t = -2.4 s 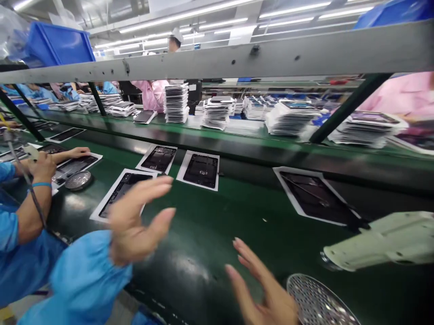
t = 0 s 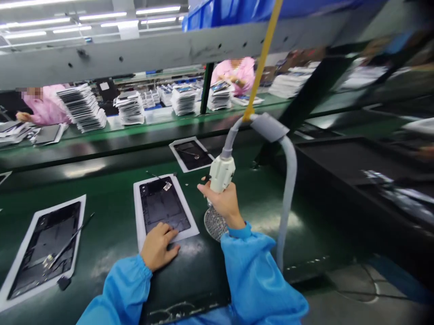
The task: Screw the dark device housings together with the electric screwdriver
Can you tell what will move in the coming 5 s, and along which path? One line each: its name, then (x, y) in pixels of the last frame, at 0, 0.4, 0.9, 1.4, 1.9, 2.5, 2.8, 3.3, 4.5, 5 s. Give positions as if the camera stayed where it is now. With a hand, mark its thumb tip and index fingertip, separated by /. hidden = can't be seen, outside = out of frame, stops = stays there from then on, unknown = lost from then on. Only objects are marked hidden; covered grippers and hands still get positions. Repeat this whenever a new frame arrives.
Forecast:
pale green electric screwdriver: (221, 175) (231, 184) (234, 184) (243, 188) (231, 192) (228, 193) (228, 195) (236, 196) stops
flex cable with small circuit board: (159, 180) (162, 179) (166, 174) (165, 200) (164, 206) (164, 206) (165, 208) (166, 205) (168, 217) (167, 216)
left hand: (175, 244)/(177, 234) (163, 193)/(159, 191) (166, 182)/(162, 183) (167, 223)/(162, 216) (170, 239)/(176, 235) (175, 245)/(180, 242) (161, 223)/(159, 217) (169, 230)/(167, 229) (168, 252)/(169, 248) (171, 245)/(173, 240)
right hand: (197, 185)/(203, 191) (210, 191)/(212, 191) (216, 190)/(218, 191) (214, 195)/(217, 193) (207, 198)/(210, 193) (206, 200)/(209, 196) (205, 201)/(209, 196) (209, 202)/(213, 202) (209, 206)/(213, 199) (207, 206)/(212, 197)

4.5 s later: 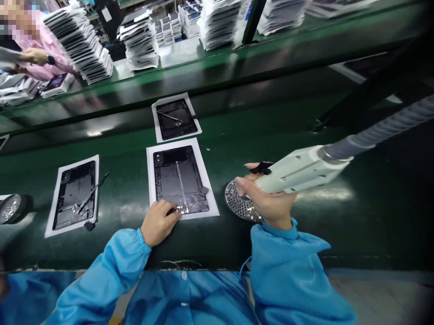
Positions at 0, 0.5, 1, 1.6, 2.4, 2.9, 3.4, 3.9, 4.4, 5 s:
pale green electric screwdriver: (297, 172) (296, 170) (217, 169) (208, 177) (268, 155) (260, 157) (260, 162) (203, 173) (216, 172) (234, 173)
dark device housing on white sheet: (180, 181) (179, 179) (174, 171) (171, 170) (183, 176) (184, 176) (181, 172) (175, 169) (175, 173) (175, 184)
flex cable with small circuit board: (181, 187) (179, 186) (178, 175) (183, 175) stops
left hand: (179, 216)/(181, 213) (183, 211)/(185, 206) (190, 202)/(193, 196) (189, 202)/(193, 198) (187, 206)/(189, 199) (187, 207)/(189, 198) (188, 204)/(189, 192) (187, 205)/(190, 195) (187, 207)/(189, 194) (161, 201)/(152, 209)
right hand: (236, 177)/(244, 169) (234, 177)/(243, 166) (187, 177)/(192, 179) (182, 183)/(185, 182) (227, 164)/(234, 157) (224, 164)/(229, 159) (210, 171)/(214, 162) (179, 185)/(183, 185) (187, 181)/(191, 178) (199, 180)/(205, 171)

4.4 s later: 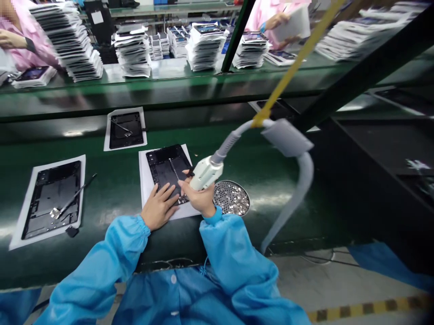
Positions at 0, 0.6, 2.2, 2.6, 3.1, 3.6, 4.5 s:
pale green electric screwdriver: (205, 174) (221, 175) hidden (194, 180) (246, 155) (266, 159) (245, 163)
dark device housing on white sheet: (171, 174) (172, 184) (154, 123) stops
dark device housing on white sheet: (126, 129) (126, 129) (91, 132) (116, 154) (178, 189) (194, 177) (205, 177)
left hand: (177, 208)/(179, 196) (153, 203)/(143, 212) (109, 152)/(113, 147) (140, 168)/(142, 165) (185, 211)/(188, 207) (187, 210)/(187, 207) (180, 211)/(181, 204)
right hand: (180, 182)/(183, 180) (192, 181)/(196, 174) unknown

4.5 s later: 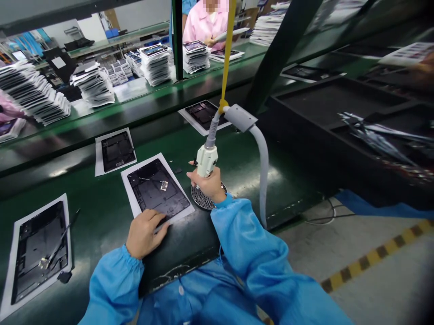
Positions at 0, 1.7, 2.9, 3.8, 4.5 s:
pale green electric screwdriver: (206, 162) hidden (199, 165) (177, 181) (180, 182)
dark device housing on white sheet: (157, 190) (151, 203) (149, 196) (139, 193) (141, 192)
flex cable with small circuit board: (153, 181) (157, 190) (161, 198) (157, 189) (158, 190)
left hand: (166, 223)/(166, 215) (164, 197)/(162, 196) (169, 222)/(169, 220) (168, 217)/(171, 212) (167, 218)/(171, 212)

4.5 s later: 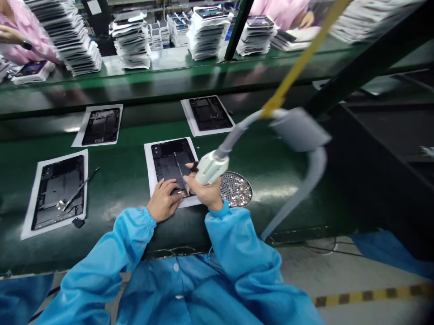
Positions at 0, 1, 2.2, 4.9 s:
pale green electric screwdriver: (212, 168) (246, 152) (197, 163) (220, 163)
dark device housing on white sheet: (174, 166) (182, 165) (174, 159) (137, 151)
left hand: (182, 199)/(185, 195) (177, 198)/(182, 192) (181, 193)/(181, 186) (112, 157)/(111, 162)
right hand: (186, 176)/(188, 170) (219, 159)/(222, 153) (176, 172)/(177, 167) (197, 171)/(202, 170)

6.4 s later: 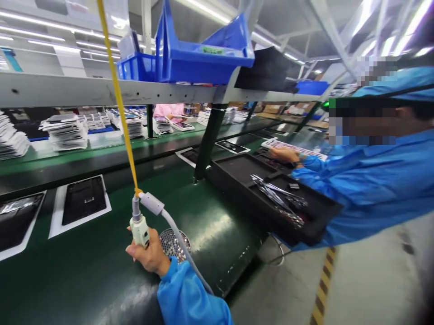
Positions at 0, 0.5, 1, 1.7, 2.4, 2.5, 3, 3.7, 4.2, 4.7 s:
pale green electric screwdriver: (140, 232) (137, 230) (141, 227) (144, 230) (162, 216) (166, 212) (174, 209) (171, 209) (174, 210) (175, 211)
dark device housing on white sheet: (84, 199) (84, 199) (84, 199) (66, 203) (118, 248) (120, 251) stops
flex cable with small circuit board: hidden hidden hidden hidden (120, 238) (120, 238) (120, 239) (114, 241) (122, 255) (125, 256)
right hand: (126, 249)/(132, 240) (121, 247)/(127, 235) (126, 243)/(130, 234) (127, 243)/(131, 236) (147, 230)/(151, 229) (150, 228)/(157, 227) (156, 218)/(159, 211) stops

